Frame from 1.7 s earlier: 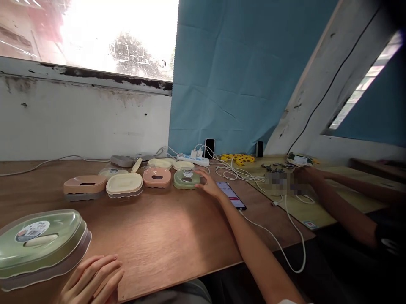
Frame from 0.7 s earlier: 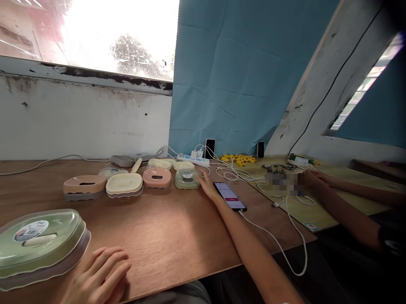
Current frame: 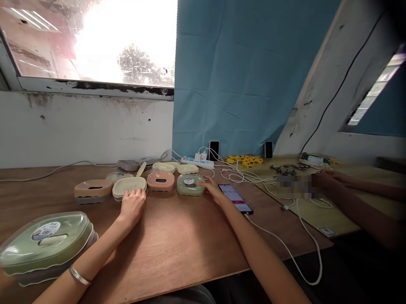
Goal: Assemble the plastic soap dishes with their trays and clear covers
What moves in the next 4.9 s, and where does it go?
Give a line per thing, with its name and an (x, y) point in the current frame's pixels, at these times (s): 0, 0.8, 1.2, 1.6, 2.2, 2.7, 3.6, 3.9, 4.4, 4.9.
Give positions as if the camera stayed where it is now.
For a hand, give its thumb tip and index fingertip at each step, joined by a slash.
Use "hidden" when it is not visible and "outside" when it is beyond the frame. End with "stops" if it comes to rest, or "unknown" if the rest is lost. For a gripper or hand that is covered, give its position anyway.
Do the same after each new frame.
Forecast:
small green soap dish with clear cover: (191, 184) (173, 190) (167, 204) (164, 213) (158, 219) (158, 217) (158, 218) (118, 215) (111, 217) (111, 217)
cream drain tray: (129, 186) (164, 215) (170, 226) (166, 232) (163, 234) hidden hidden hidden hidden hidden
left hand: (145, 201)/(142, 196) (174, 228)/(178, 220) (168, 219)/(165, 190) (163, 230)/(166, 197) (151, 238)/(161, 201) (151, 235)/(160, 199) (149, 234)/(158, 203) (162, 228)/(170, 201) (142, 211)/(149, 201) (147, 209)/(144, 203)
right hand: (201, 179)/(201, 178) (186, 183)/(185, 184) (173, 197)/(179, 196) (172, 210)/(180, 211) (166, 217)/(175, 217) (165, 207)/(175, 216) (165, 208)/(173, 212) (165, 203)/(159, 206) (163, 210)/(162, 209) (192, 194)/(191, 183)

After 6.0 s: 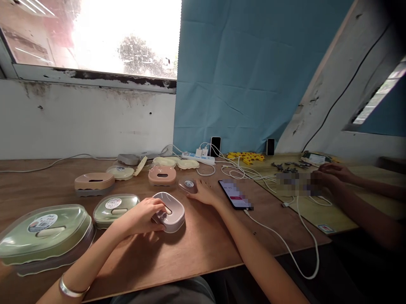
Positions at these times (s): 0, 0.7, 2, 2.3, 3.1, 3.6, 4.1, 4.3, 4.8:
gray soap dish: (167, 211) (168, 209) (166, 208) (165, 209) (165, 207) (157, 194) (129, 185) stops
clear cover with sticker: (189, 186) (167, 203) (165, 202) (164, 202) (165, 202) (157, 190) (128, 181) stops
pink soap dish: (162, 175) (162, 175) (162, 175) (162, 175) (162, 175) (162, 175) (158, 174) (159, 175) (168, 184)
gray soap dish: (162, 184) (162, 184) (162, 184) (162, 184) (162, 184) (162, 184) (156, 184) (157, 185) (165, 199)
left hand: (164, 229)/(170, 215) (171, 215)/(164, 191) (167, 213)/(161, 189) (167, 215)/(160, 192) (167, 214)/(161, 193) (154, 201)/(155, 186) (151, 204)/(155, 198) (153, 204)/(155, 198) (156, 201)/(156, 181)
right hand: (188, 195)/(192, 181) (174, 211)/(168, 195) (170, 208)/(166, 196) (169, 210)/(166, 197) (170, 214)/(165, 196) (165, 203)/(166, 190) (161, 189)/(158, 178) (161, 188)/(159, 181) (175, 192)/(173, 187)

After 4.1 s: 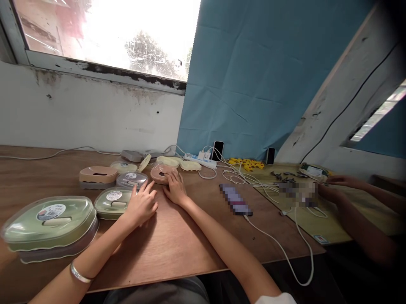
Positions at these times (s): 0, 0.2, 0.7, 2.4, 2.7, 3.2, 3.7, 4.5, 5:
pink soap dish: (164, 173) (165, 174) (175, 183) (159, 177) (158, 176) (158, 221) (166, 221) stops
gray soap dish: (162, 182) (162, 183) (171, 198) (171, 189) stops
cream drain tray: (191, 166) (191, 166) (191, 166) (199, 170) (185, 210) (178, 230) (164, 239) stops
left hand: (155, 202)/(159, 196) (156, 202)/(159, 196) (161, 199)/(162, 179) (151, 173)/(159, 177) (151, 175)/(160, 179) (151, 238)/(156, 227) (155, 235)/(161, 221) (153, 236)/(153, 208) (154, 237)/(155, 210)
right hand: (165, 188)/(162, 177) (165, 187)/(163, 180) (179, 192)/(178, 187) (203, 177)/(205, 175) (194, 225)/(195, 222) (186, 236)/(189, 223) (177, 240)/(179, 212) (178, 238)/(176, 209) (176, 238)/(176, 209)

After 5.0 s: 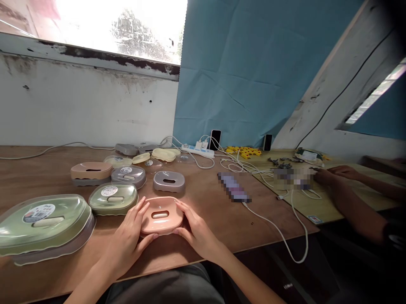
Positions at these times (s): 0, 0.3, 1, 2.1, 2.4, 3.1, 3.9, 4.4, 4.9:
pink soap dish: (160, 215) (161, 214) (160, 225) (159, 230) (158, 230) (159, 231) (160, 231) (159, 237) (157, 238)
cream drain tray: (162, 233) (162, 233) (163, 225) (160, 229) (160, 229) (160, 229) (160, 229) (159, 233) (158, 235)
clear cover with sticker: (150, 164) (150, 164) (150, 164) (150, 164) (150, 164) (150, 164) (162, 160) (157, 229) (156, 231)
left hand: (153, 230)/(152, 204) (151, 227)/(149, 200) (148, 242)/(159, 225) (150, 254)/(153, 236) (148, 253)/(154, 237) (148, 254)/(154, 241) (145, 248)/(148, 211) (144, 255)/(140, 206) (144, 255)/(144, 211)
right hand: (176, 230)/(173, 201) (175, 227)/(175, 203) (176, 245)/(178, 225) (173, 256)/(167, 239) (172, 256)/(166, 241) (152, 176)/(155, 160) (164, 156)/(167, 161) (167, 256)/(162, 227) (163, 259)/(155, 233)

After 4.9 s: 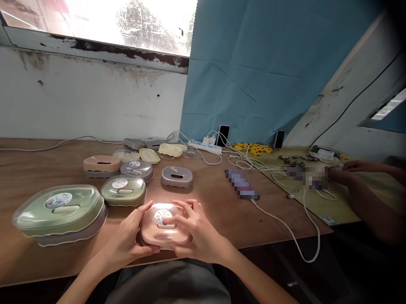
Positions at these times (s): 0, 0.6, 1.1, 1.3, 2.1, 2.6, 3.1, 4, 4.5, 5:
pink soap dish: (166, 229) (166, 237) (126, 180) (121, 184) stops
cream drain tray: (166, 226) (166, 233) (128, 177) (122, 183) stops
clear cover with sticker: (165, 222) (164, 230) (126, 173) (120, 178) stops
pink soap dish: (102, 163) (102, 163) (102, 163) (102, 163) (95, 163) (104, 149) (175, 178) (169, 225) (170, 225) (174, 248)
cream drain tray: (171, 149) (171, 149) (171, 149) (171, 149) (171, 149) (171, 149) (171, 149) (169, 149) (177, 145) (167, 206)
left hand: (154, 244)/(153, 203) (156, 264)/(155, 214) (151, 231)/(152, 208) (151, 232)/(158, 217) (152, 233)/(158, 217) (152, 233)/(158, 218) (151, 229)/(154, 204) (153, 242)/(162, 214) (154, 241)/(162, 215) (157, 277)/(160, 222)
right hand: (172, 249)/(165, 224) (178, 273)/(165, 230) (128, 196)/(127, 168) (118, 201)/(118, 173) (95, 160)/(102, 157) (105, 147)/(116, 150) (181, 184)/(186, 176) (172, 154)/(173, 150) (182, 149)/(184, 148) (180, 215)/(179, 212)

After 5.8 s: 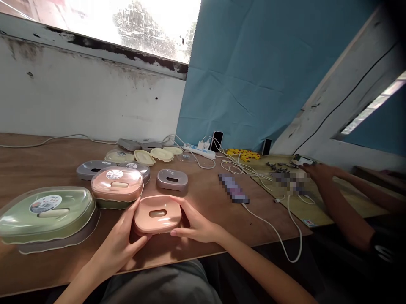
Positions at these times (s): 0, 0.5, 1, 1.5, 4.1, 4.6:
pink soap dish: (158, 215) (158, 214) (161, 228) (163, 230) (162, 235) (160, 236)
cream drain tray: (158, 214) (158, 213) (161, 228) (162, 254) (164, 232) (161, 234)
left hand: (146, 228)/(143, 198) (145, 228)/(144, 201) (145, 243)/(146, 209) (146, 247)/(146, 211) (148, 255)/(161, 233) (144, 252)/(158, 232)
right hand: (173, 238)/(169, 196) (169, 232)/(169, 194) (173, 254)/(176, 205) (175, 257)/(180, 208) unknown

